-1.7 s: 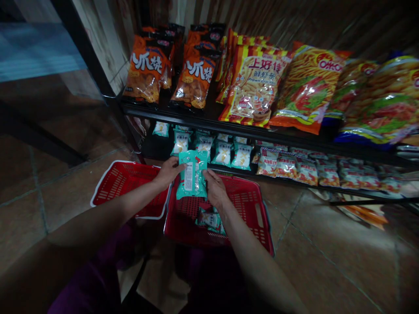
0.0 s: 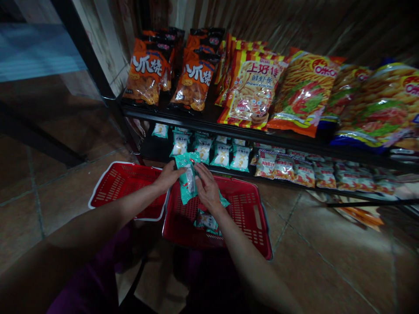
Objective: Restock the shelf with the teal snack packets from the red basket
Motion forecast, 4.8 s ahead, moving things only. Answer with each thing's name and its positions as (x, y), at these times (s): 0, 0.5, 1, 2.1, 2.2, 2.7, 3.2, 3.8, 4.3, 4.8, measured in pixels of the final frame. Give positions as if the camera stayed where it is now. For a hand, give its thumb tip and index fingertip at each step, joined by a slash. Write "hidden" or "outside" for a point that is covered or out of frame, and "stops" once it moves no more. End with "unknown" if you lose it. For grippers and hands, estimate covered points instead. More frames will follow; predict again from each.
teal snack packet: (189, 177) (191, 174) (190, 177) (188, 168) (189, 169) (187, 165) (194, 162) stops
left hand: (187, 168)/(186, 164) (187, 168)/(186, 164) (185, 169)/(180, 166) (183, 162)/(194, 165) (183, 162)/(194, 165) (180, 159)/(191, 162) (186, 170)/(189, 163) (186, 170)/(188, 163) (190, 177)/(191, 160) (190, 180)/(191, 161)
right hand: (197, 177)/(193, 165) (199, 173)/(204, 162) (199, 175)/(195, 168) (199, 179)/(194, 169) (204, 176)/(199, 168) (199, 175)/(198, 171) (204, 173)/(203, 169) (198, 177)/(201, 166) stops

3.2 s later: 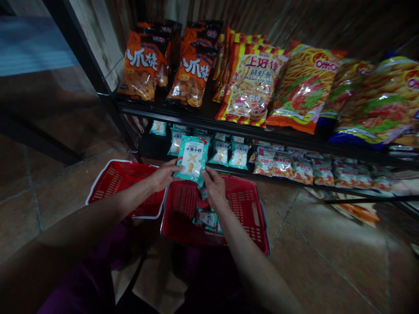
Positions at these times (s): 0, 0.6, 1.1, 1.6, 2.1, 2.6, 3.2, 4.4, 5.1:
teal snack packet: (192, 160) (189, 160) (190, 161) (190, 161) (188, 160) (186, 163) (190, 174) (183, 173) (185, 168)
left hand: (184, 167)/(187, 161) (183, 168)/(185, 161) (187, 175)/(189, 158) (187, 178)/(189, 159) (183, 164)/(185, 159) (180, 159)/(182, 156) (186, 168)/(188, 165) (174, 158)/(174, 156) (172, 154)/(173, 153)
right hand: (201, 171)/(201, 166) (195, 175)/(199, 164) (194, 175)/(199, 162) (193, 176)/(199, 161) (192, 178)/(199, 159) (190, 181)/(196, 162) (201, 170)/(201, 164) (198, 175)/(197, 170) (200, 173)/(200, 172)

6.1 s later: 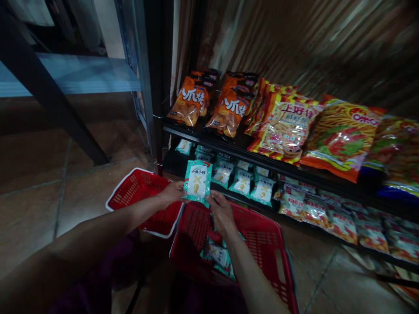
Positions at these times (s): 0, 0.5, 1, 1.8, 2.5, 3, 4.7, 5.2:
teal snack packet: (198, 182) (191, 177) (181, 159) (179, 151) stops
left hand: (193, 195)/(191, 189) (179, 188)/(183, 183) (173, 169)/(173, 160) (176, 165)/(175, 156) (176, 165)/(177, 159) (175, 166)/(179, 159) (199, 188)/(202, 189) (215, 222)/(219, 224)
right hand: (206, 196)/(209, 193) (195, 192)/(199, 190) (187, 171)/(190, 170) (185, 160)/(187, 158) (184, 162)/(187, 156) (182, 165)/(182, 157) (217, 216)/(219, 209) (224, 256)/(228, 256)

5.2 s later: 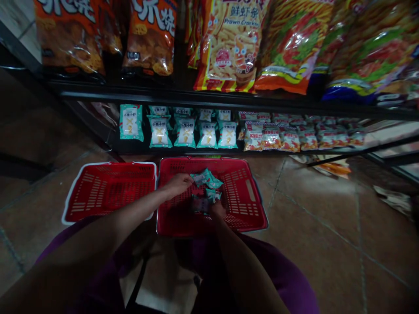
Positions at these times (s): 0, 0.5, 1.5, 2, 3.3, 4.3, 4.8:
teal snack packet: (201, 203) (187, 190) (183, 206) (176, 166) (173, 164) (167, 171) (167, 169)
left hand: (189, 184)/(194, 185) (177, 175)/(183, 174) (181, 178)/(178, 184) (159, 154)/(155, 159) (148, 145)/(140, 152) (153, 146)/(147, 149) (152, 146)/(148, 149)
right hand: (209, 204)/(213, 202) (195, 182)/(198, 184) (187, 176)/(185, 182) unknown

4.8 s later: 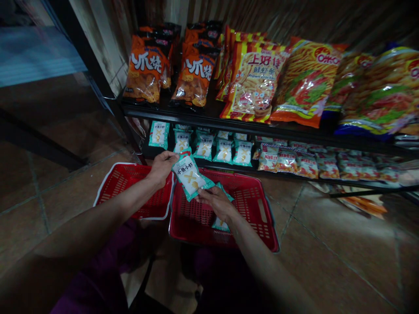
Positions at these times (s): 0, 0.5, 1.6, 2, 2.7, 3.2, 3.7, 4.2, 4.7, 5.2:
teal snack packet: (190, 176) (190, 174) (189, 173) (190, 176) (196, 166) (195, 166) (198, 163) (194, 165) (195, 169) (197, 168)
left hand: (182, 156)/(178, 158) (180, 157)/(177, 158) (180, 153)/(176, 154) (179, 156)/(178, 156) (180, 157)/(182, 158) (193, 167)/(191, 164) (197, 170)/(194, 162) (194, 169)/(194, 166) (193, 166)/(196, 167) (190, 167)/(195, 167)
right hand: (197, 190)/(196, 190) (205, 183)/(206, 182) (208, 180)/(206, 180) (210, 180)/(208, 181) (212, 177)/(213, 178) (210, 177)/(213, 178) (207, 179)/(211, 180) (203, 180)/(206, 181) (201, 184)/(203, 182) (202, 183)/(205, 181)

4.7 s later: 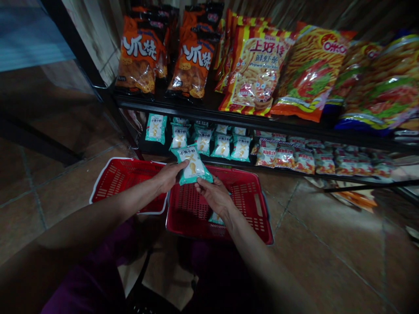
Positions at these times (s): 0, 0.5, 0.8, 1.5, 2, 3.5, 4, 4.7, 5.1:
teal snack packet: (192, 164) (194, 163) (194, 163) (193, 159) (190, 161) (189, 164) (185, 163) (191, 181) (192, 181)
left hand: (190, 161)/(193, 162) (187, 162)/(192, 162) (186, 162)/(188, 163) (185, 160)/(181, 150) (187, 156)/(183, 155) (183, 145)/(192, 148) (178, 146)/(189, 147) (192, 165)/(200, 168) (192, 160)/(199, 166)
right hand: (198, 179)/(200, 177) (199, 178)/(202, 176) (199, 178)/(202, 177) (196, 178)/(201, 171) (196, 179)/(199, 168) (200, 184)/(190, 170) (202, 180)/(202, 169) (210, 168)/(209, 172) (211, 168)/(210, 171)

